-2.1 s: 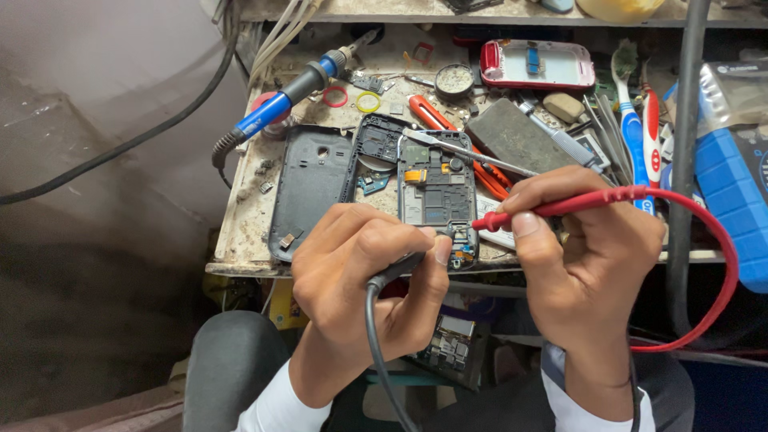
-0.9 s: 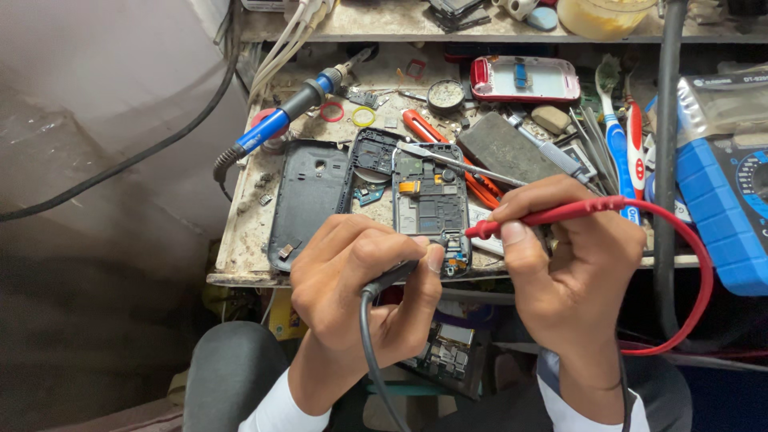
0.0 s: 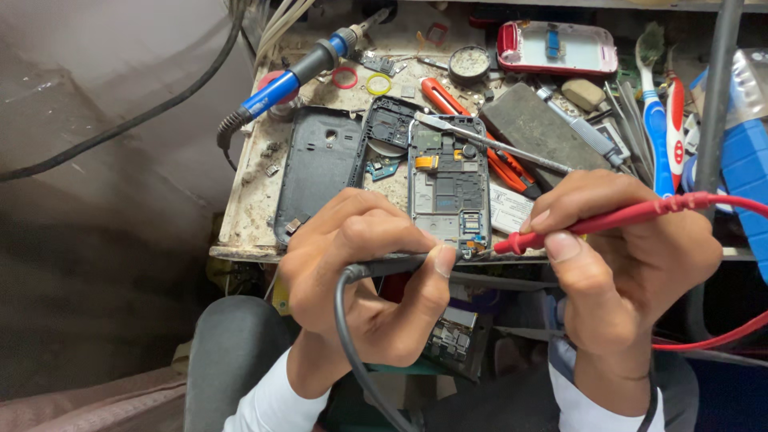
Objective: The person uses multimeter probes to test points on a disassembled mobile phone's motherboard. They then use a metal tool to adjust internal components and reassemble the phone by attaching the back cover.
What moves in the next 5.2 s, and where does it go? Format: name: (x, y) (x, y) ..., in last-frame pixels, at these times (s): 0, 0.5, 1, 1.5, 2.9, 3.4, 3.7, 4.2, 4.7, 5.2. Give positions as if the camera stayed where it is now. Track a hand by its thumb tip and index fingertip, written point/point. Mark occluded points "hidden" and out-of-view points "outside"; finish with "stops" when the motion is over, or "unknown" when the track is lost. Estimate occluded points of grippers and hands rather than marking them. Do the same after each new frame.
red multimeter probe: (594, 223) (589, 220) (605, 213) (621, 206) (623, 218) (628, 218) (630, 220) (618, 214) (617, 218) (599, 221)
black multimeter probe: (400, 263) (409, 260) (411, 257) (414, 258) (420, 256) (420, 255) (425, 253) stops
left hand: (442, 246)/(418, 237) (446, 242)/(426, 238) (446, 239)/(426, 235) (447, 242)/(428, 238) (453, 238)/(434, 238) (453, 236)/(434, 236) (467, 233)/(444, 237) (477, 237)/(450, 234) (472, 235)/(448, 236) (468, 235)/(444, 236)
right hand: (559, 237)/(551, 221) (555, 232)/(546, 217) (576, 217)/(565, 209) (598, 217)/(579, 208) (602, 227)/(590, 215) (608, 217)/(605, 206) (609, 232)/(607, 216) (594, 227)/(584, 211) (592, 231)/(583, 214) (563, 222)/(557, 217)

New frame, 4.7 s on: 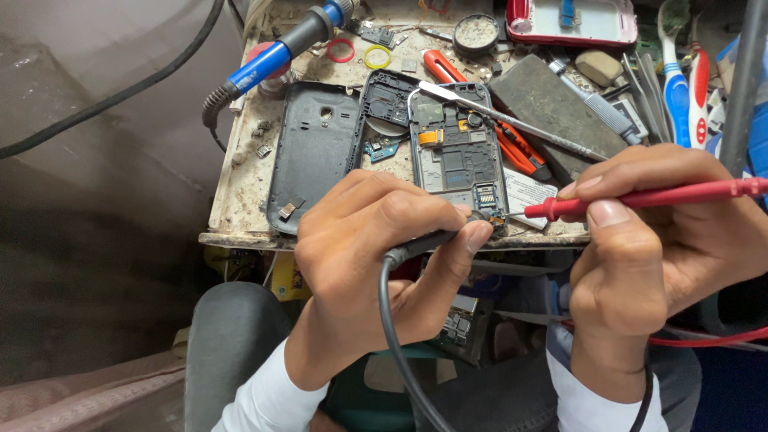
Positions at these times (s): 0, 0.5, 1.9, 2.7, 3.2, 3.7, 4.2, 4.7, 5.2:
red multimeter probe: (636, 199) (617, 202) (619, 206) (616, 209) (607, 210) (606, 210) (614, 207) (619, 212) (627, 217)
right hand: (608, 214)/(599, 196) (577, 204)/(570, 199) (582, 206)/(584, 201) (578, 214)/(578, 206) (570, 209)/(569, 205) (565, 209)/(566, 207) (582, 212)/(578, 204) (593, 216)/(589, 210) (605, 221)/(605, 212)

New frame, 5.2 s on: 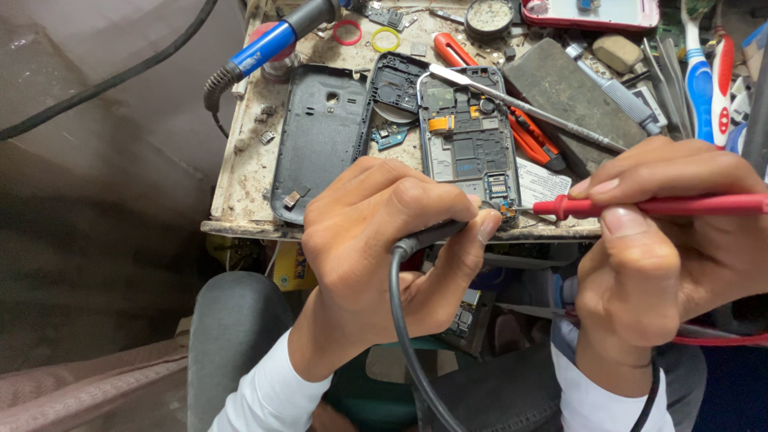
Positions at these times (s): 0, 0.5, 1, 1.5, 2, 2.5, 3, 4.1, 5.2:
red multimeter probe: (648, 206) (639, 202) (632, 207) (633, 206) (631, 202) (631, 203) (634, 203) (636, 202) (641, 201)
right hand: (624, 210)/(624, 201) (611, 208)/(603, 199) (592, 210)/(594, 202) (592, 199)/(594, 201) (593, 198)/(595, 199) (592, 200)/(594, 201) (593, 200)/(597, 199) (597, 202)/(595, 196) (603, 203)/(601, 197)

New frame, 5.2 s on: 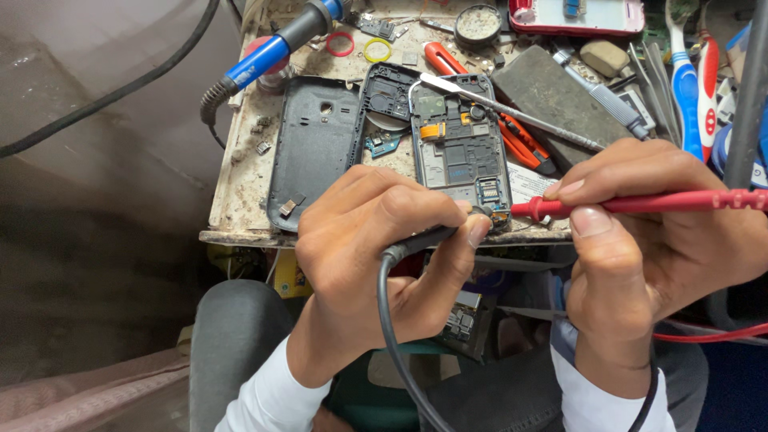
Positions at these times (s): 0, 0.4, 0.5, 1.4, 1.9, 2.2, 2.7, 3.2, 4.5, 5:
red multimeter probe: (623, 205) (621, 203) (621, 203) (625, 202) (629, 205) (630, 205) (628, 203) (633, 206) (605, 213) (602, 215)
black multimeter probe: (433, 236) (433, 237) (433, 237) (435, 237) (432, 240) (431, 240) (428, 241) (434, 239) (426, 249) (428, 257)
left hand: (478, 215)/(452, 217) (476, 212)/(450, 217) (476, 212)/(450, 217) (476, 214)/(451, 216) (479, 215)/(450, 219) (478, 216)/(450, 220) (479, 215)/(450, 220) (480, 212)/(454, 219) (478, 231)/(452, 232) (478, 232)/(451, 237)
right hand: (587, 207)/(585, 201) (585, 207)/(584, 201) (585, 206)/(584, 200) (585, 206)/(578, 199) (591, 208)/(581, 193) (592, 210)/(581, 190) (590, 208)/(579, 190) (592, 213)/(582, 190) (575, 224)/(562, 206) (578, 222)/(565, 204)

